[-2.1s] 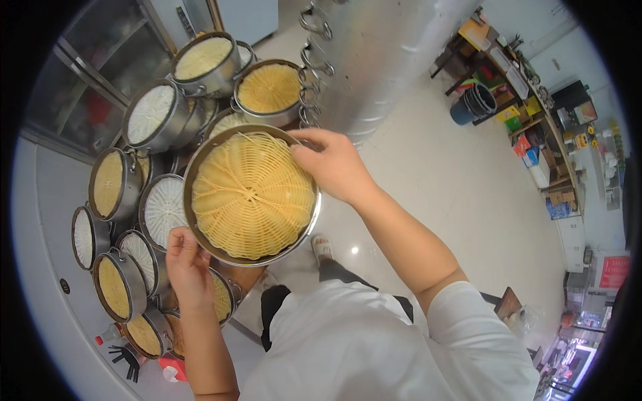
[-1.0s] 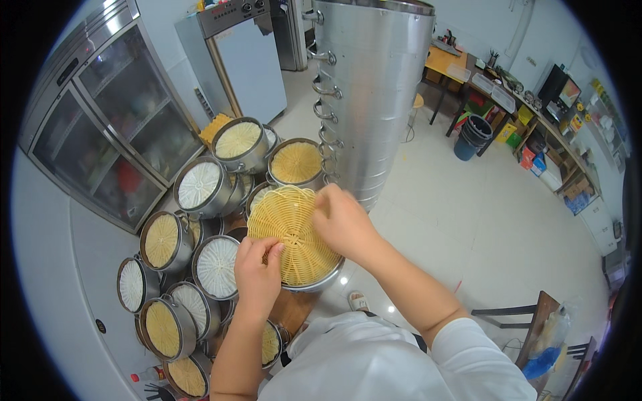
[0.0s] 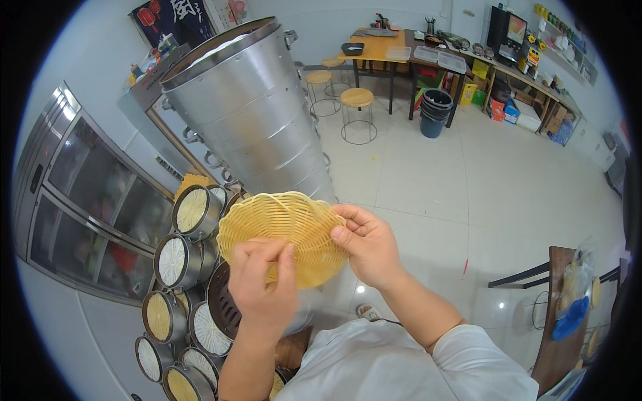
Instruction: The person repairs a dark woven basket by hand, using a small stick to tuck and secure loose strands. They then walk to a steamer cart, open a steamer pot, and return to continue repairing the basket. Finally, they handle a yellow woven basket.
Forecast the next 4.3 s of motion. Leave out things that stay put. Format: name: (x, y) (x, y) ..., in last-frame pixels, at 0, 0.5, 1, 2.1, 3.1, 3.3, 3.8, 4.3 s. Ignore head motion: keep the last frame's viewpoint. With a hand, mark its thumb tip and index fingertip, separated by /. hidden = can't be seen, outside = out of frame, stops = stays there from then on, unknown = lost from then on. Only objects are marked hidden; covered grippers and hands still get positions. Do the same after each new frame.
yellow woven basket: (283, 240) (317, 212) (317, 209) (249, 276) (257, 297) (251, 296) hidden hidden
left hand: (289, 250)/(287, 243) (337, 234)/(339, 225) (341, 245)/(351, 234) (244, 387)/(241, 386) outside (214, 340)/(209, 329) (316, 278)/(309, 259) (311, 277)/(305, 259)
right hand: (331, 230)/(322, 212) (362, 203)/(351, 187) (361, 197)/(347, 178) (277, 254)/(269, 234) (287, 271)/(274, 256) (258, 272)/(256, 253) (230, 271)/(227, 244) (243, 253)/(231, 234)

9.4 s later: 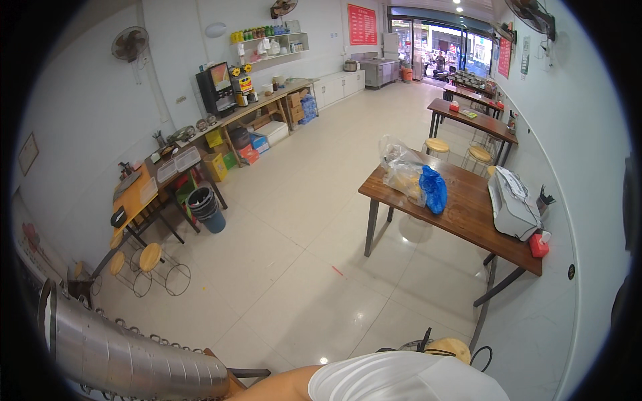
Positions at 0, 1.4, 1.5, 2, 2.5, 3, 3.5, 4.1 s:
left hand: outside outside outside outside outside outside (253, 391)/(250, 386) (250, 258)/(250, 256)
right hand: outside outside outside outside outside outside (258, 388)/(254, 385) (254, 264)/(254, 268)

